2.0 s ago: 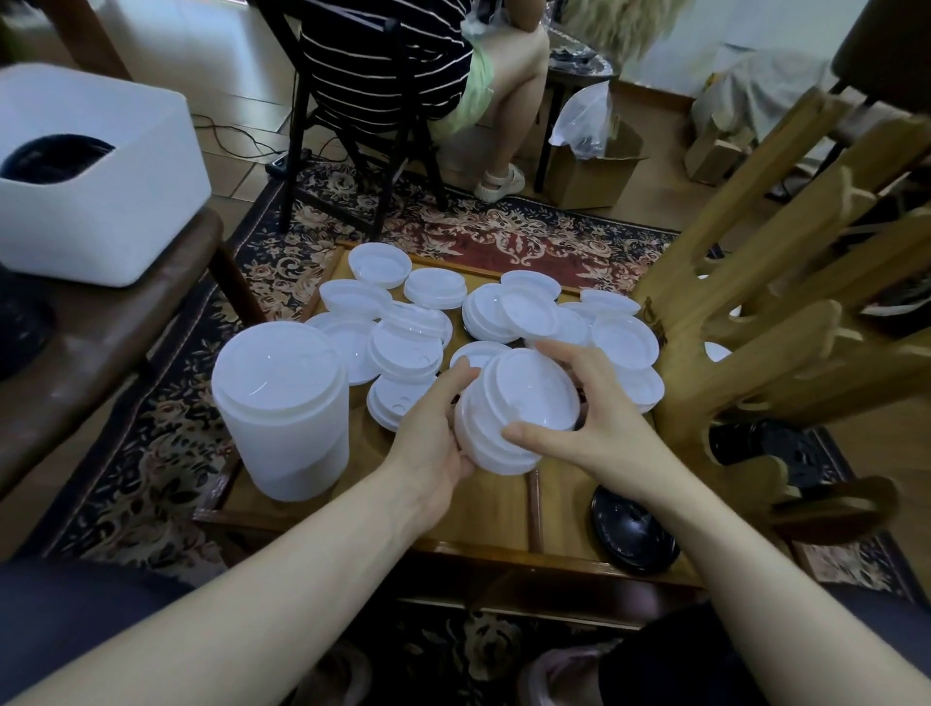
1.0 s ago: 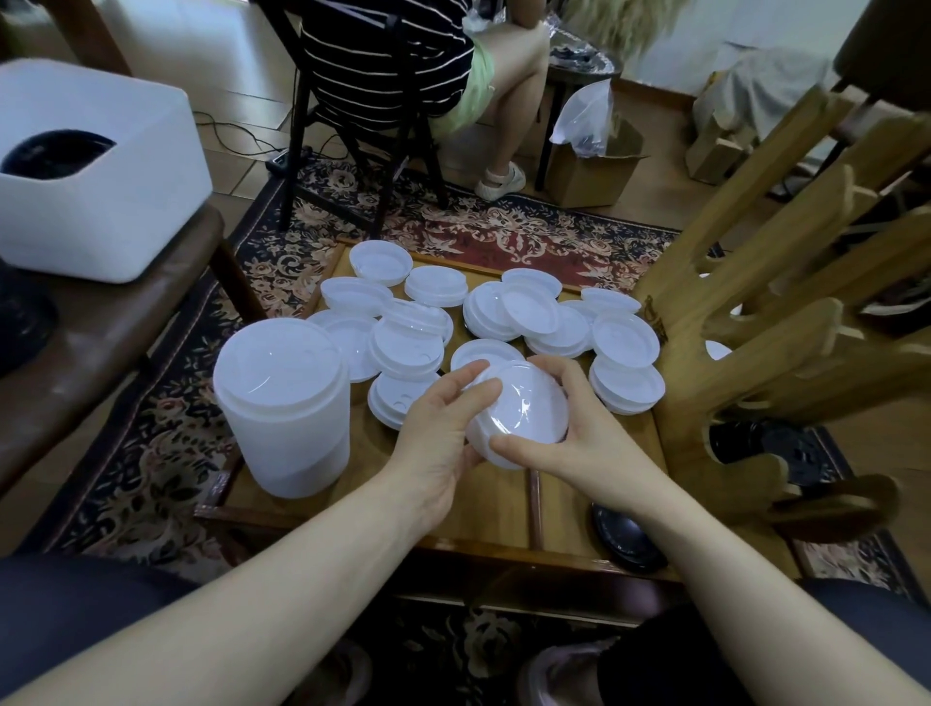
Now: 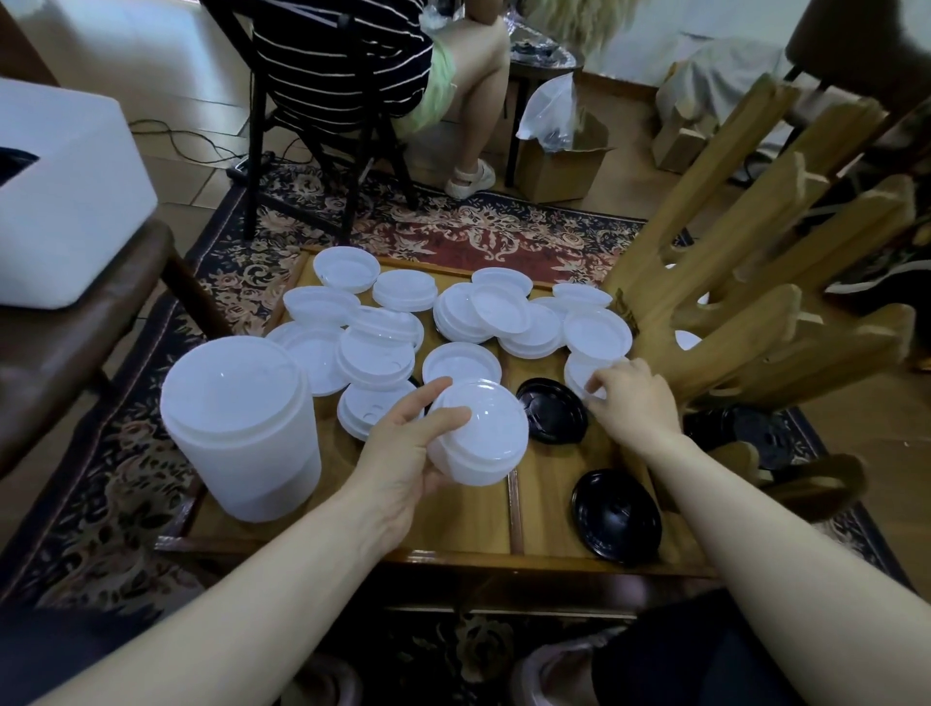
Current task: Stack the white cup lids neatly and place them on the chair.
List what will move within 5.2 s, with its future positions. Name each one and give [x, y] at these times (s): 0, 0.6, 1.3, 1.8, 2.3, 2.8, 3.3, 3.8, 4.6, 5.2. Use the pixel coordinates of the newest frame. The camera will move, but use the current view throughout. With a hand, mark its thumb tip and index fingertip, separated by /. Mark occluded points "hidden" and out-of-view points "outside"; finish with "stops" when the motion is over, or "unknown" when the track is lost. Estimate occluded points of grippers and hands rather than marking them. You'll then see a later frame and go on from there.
short stack of white cup lids: [477, 432] [478, 433] [469, 427] [485, 434] [492, 422] [499, 423] [498, 422] [497, 424] [485, 427] [483, 426]
white cup lid: [591, 374] [570, 357] [501, 387] [523, 406] [511, 403] [507, 411] [503, 412] [504, 413] hidden hidden
white cup lid: hidden [613, 391] [613, 391] [613, 391] [613, 391] [613, 391] [613, 391] [613, 391] [594, 395] [596, 400]
left hand: [471, 410]/[457, 375] [472, 406]/[458, 373] [467, 384]/[449, 362] [466, 380]/[477, 384] [463, 368]/[495, 373] [499, 400]/[475, 370] [475, 394]/[470, 372] [485, 399]/[474, 369] [475, 399]/[460, 366] [473, 397]/[459, 363]
right hand: [591, 386]/[593, 381] [605, 358]/[598, 360] [512, 439]/[521, 354] [510, 448]/[516, 346] [475, 432]/[512, 341] [462, 444]/[520, 367] [487, 453]/[512, 370] [479, 459]/[511, 377] [600, 403]/[604, 407] [602, 407]/[606, 409]

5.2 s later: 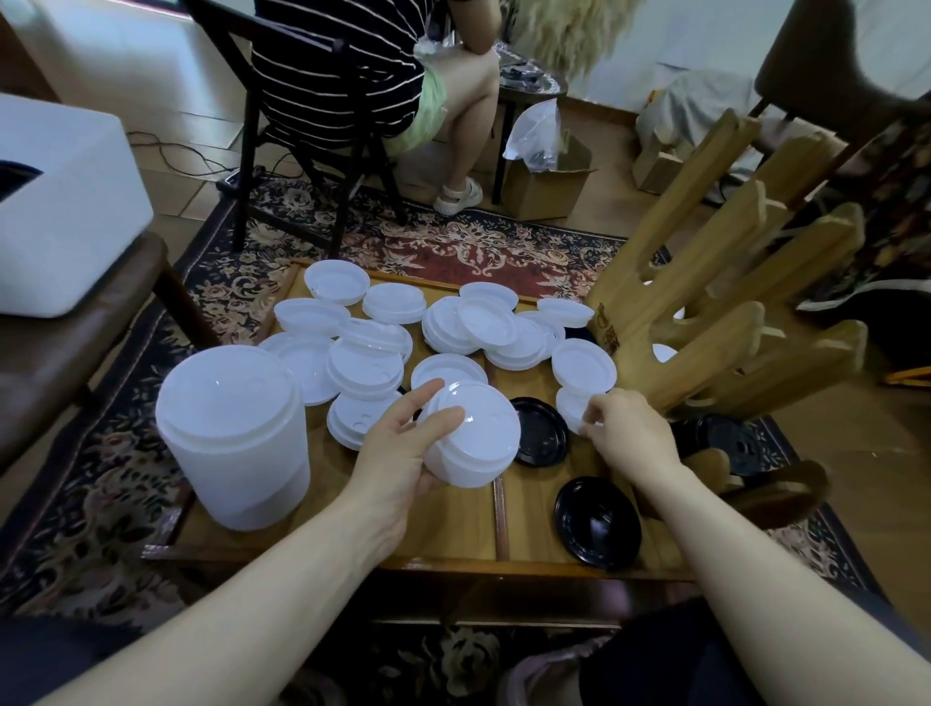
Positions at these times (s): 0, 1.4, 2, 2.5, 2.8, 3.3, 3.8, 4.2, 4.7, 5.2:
white cup lid: [577, 409] [504, 381] [499, 411] [492, 404] [493, 409] [496, 413] [492, 420] [520, 382] [493, 418] [493, 421]
left hand: [460, 405]/[447, 373] [453, 396]/[436, 368] [456, 394]/[451, 373] [436, 394]/[454, 373] [435, 400]/[450, 373] [458, 391]/[468, 374] [448, 389]/[469, 380] [446, 398]/[460, 377] [442, 406]/[464, 375] [473, 398]/[468, 377]
right hand: [585, 417]/[588, 419] [527, 409]/[533, 349] [487, 460]/[480, 362] [469, 432]/[486, 358] [465, 429]/[488, 361] [458, 426]/[493, 365] [450, 442]/[484, 373] [500, 384]/[513, 338] [462, 442]/[470, 367] [469, 465]/[470, 369]

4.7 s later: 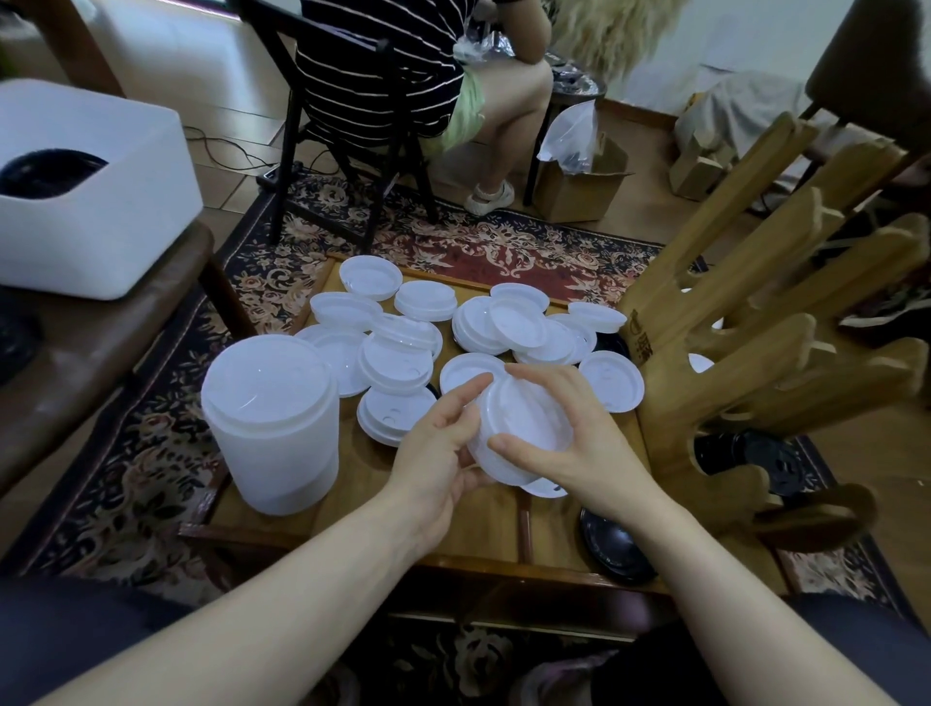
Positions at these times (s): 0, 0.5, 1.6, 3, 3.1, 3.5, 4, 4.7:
short stack of white cup lids: [509, 437] [512, 438] [489, 419] [500, 430] [497, 429] [499, 426] [508, 424] [513, 432]
white cup lid: [547, 482] [547, 482] [584, 362] [543, 396] [542, 395] [547, 400] [535, 405] [529, 416]
left hand: [473, 405]/[496, 375] [506, 398]/[500, 377] [497, 391]/[472, 361] [493, 389]/[489, 367] [492, 389]/[487, 367] [488, 382]/[487, 361] [472, 396]/[486, 368] [495, 404]/[491, 384]
right hand: [493, 442]/[504, 368] [498, 465]/[503, 370] [568, 389]/[553, 334] [527, 399]/[521, 347] [525, 431]/[521, 352] [520, 425]/[538, 347] [498, 429]/[528, 360] [499, 477]/[522, 375]

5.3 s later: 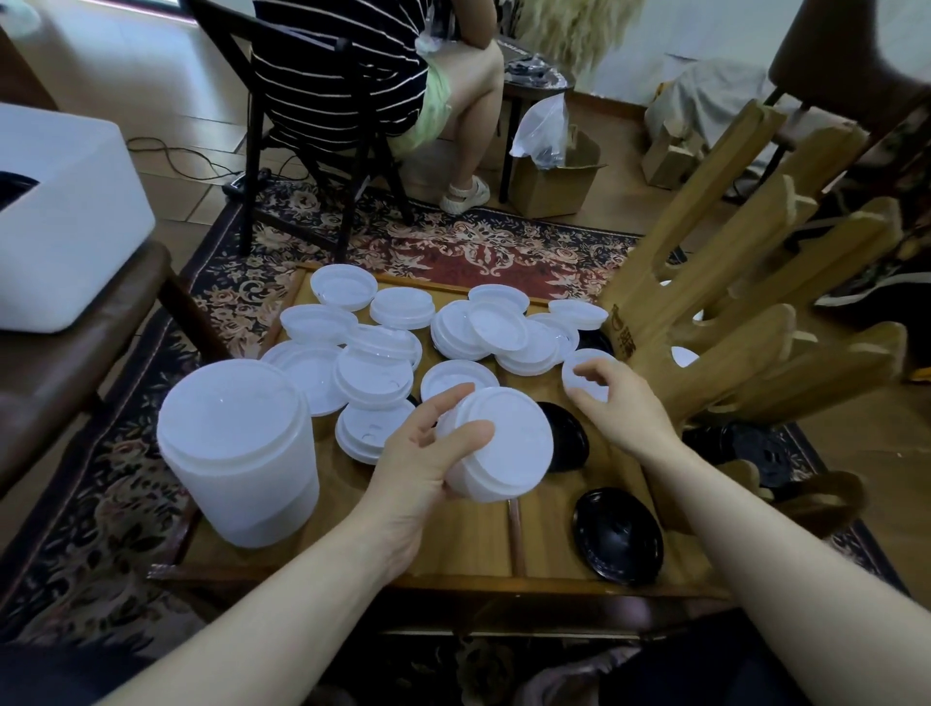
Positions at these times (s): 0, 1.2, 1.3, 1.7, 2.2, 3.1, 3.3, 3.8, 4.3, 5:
short stack of white cup lids: [498, 444] [464, 430] [466, 431] [477, 440] [485, 442] [489, 440] [496, 436] [465, 440] [453, 424] [454, 417]
white cup lid: [589, 376] [519, 371] [514, 378] [514, 399] [532, 395] [502, 424] [509, 423] hidden hidden hidden
white cup lid: [498, 325] [498, 325] [498, 325] [498, 325] [498, 325] [498, 325] [498, 325] [498, 325] [498, 333] [501, 404]
left hand: [497, 428]/[481, 383] [461, 400]/[439, 370] [463, 398]/[444, 371] [471, 402]/[465, 379] [466, 389]/[479, 386] [484, 405]/[468, 378] [484, 412]/[478, 375] [468, 419]/[444, 381] [447, 395]/[424, 366] [455, 385]/[445, 360]
right hand: [571, 385]/[574, 369] [538, 409]/[551, 341] [521, 432]/[537, 341] [519, 448]/[536, 332] [520, 435]/[537, 361] [476, 462]/[510, 380] [486, 478]/[500, 368] [510, 356]/[520, 334] [517, 358]/[520, 364] [499, 455]/[512, 369]

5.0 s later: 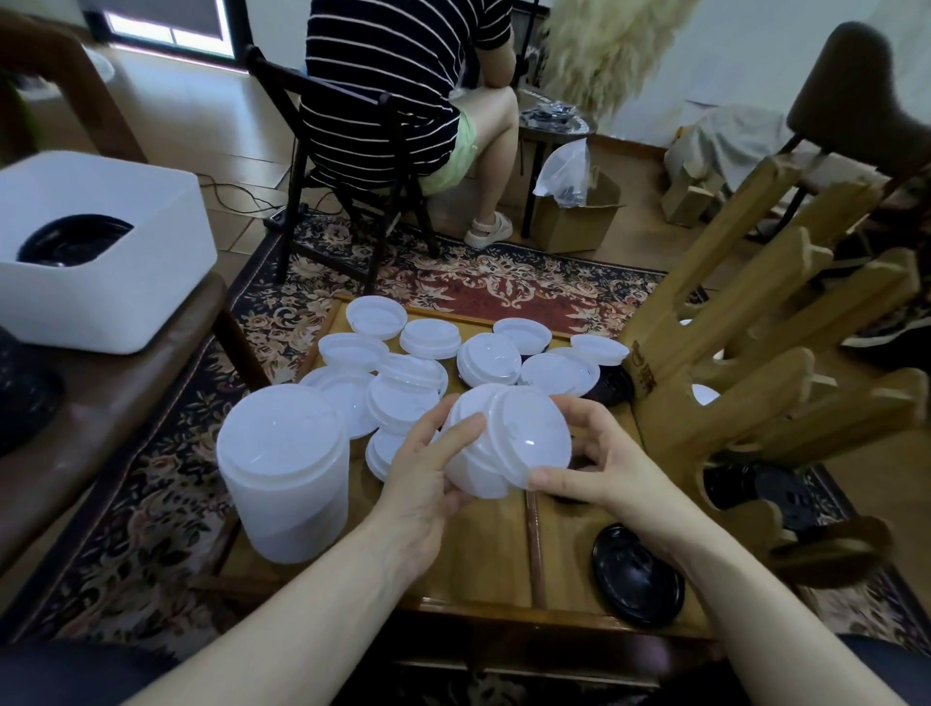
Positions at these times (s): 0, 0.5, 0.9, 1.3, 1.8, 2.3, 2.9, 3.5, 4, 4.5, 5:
short stack of white cup lids: [483, 445] [501, 459] [510, 468] [516, 473] [511, 512] [509, 508] [492, 476] [517, 487] [507, 465] [512, 465] [521, 483]
white cup lid: [531, 435] [541, 438] [537, 452] [532, 460] hidden hidden hidden hidden hidden hidden hidden
white cup lid: [481, 406] [481, 406] [481, 406] [481, 406] [484, 420] [517, 397] [532, 426] [558, 448] [544, 437] [534, 451] [537, 469]
left hand: [485, 415]/[474, 390] [496, 415]/[496, 397] [506, 421]/[503, 403] [523, 449]/[504, 415] [505, 488]/[500, 453] [504, 480]/[489, 446] [498, 438]/[470, 408] [510, 445]/[520, 431] [511, 430]/[505, 400] [501, 423]/[498, 401] [520, 448]/[513, 423]
right hand: [527, 483]/[538, 402] [524, 483]/[535, 382] [516, 495]/[529, 403] [503, 516]/[518, 405] [526, 448]/[508, 422] [544, 406]/[542, 409] [533, 490]/[547, 393] [578, 494]/[572, 370] [533, 463]/[543, 389] [501, 468]/[550, 419] [503, 514]/[527, 411]

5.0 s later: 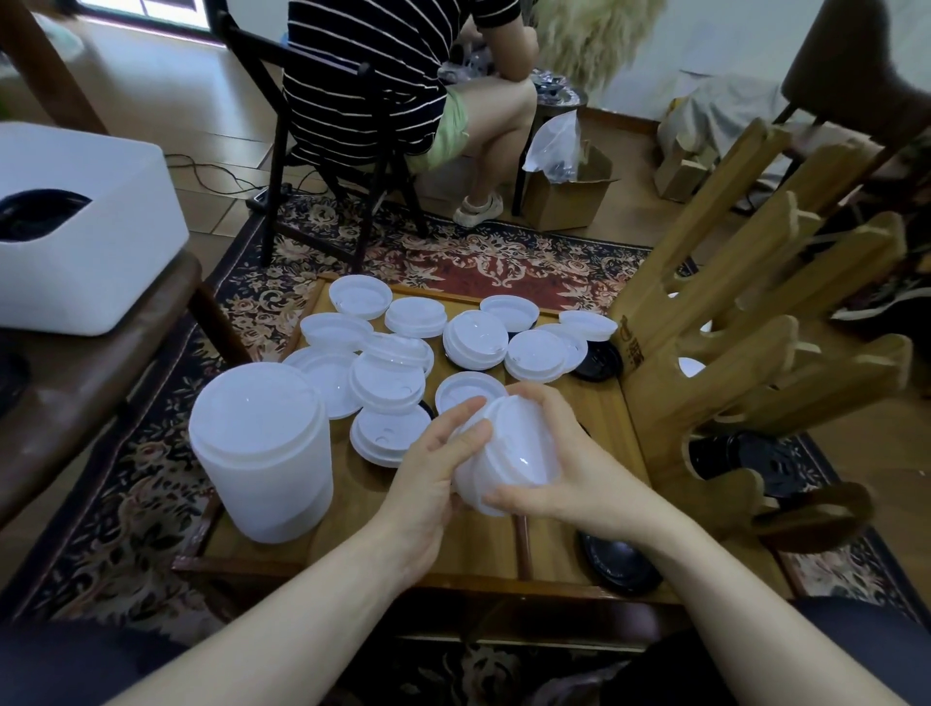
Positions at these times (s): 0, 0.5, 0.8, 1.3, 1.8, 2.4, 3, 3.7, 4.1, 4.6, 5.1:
short stack of white cup lids: [503, 457] [489, 438] [465, 429] [476, 440] [486, 444] [489, 451] [484, 426] [482, 420] [487, 446] [490, 459] [488, 451]
white cup lid: [538, 354] [537, 352] [531, 356] [522, 394] [512, 420] [509, 427] hidden hidden hidden hidden hidden
white cup lid: [570, 344] [570, 344] [570, 344] [570, 344] [570, 344] [570, 344] [548, 345] [571, 332] [537, 389] [525, 427] [520, 419]
left hand: [501, 422]/[496, 398] [487, 400]/[476, 370] [469, 392]/[454, 368] [473, 391]/[464, 369] [468, 386]/[485, 381] [506, 414]/[488, 386] [483, 418]/[475, 368] [477, 387]/[472, 362] [492, 406]/[478, 375] [489, 418]/[488, 385] [478, 395]/[489, 380]
right hand: [485, 488]/[509, 385] [522, 361]/[542, 323] [522, 380]/[528, 322] [512, 434]/[504, 346] [503, 468]/[489, 378] [491, 484]/[480, 387] [539, 349]/[531, 339] [594, 336]/[595, 342] [576, 394]/[544, 380] [537, 427]/[533, 379] [522, 437]/[513, 369]

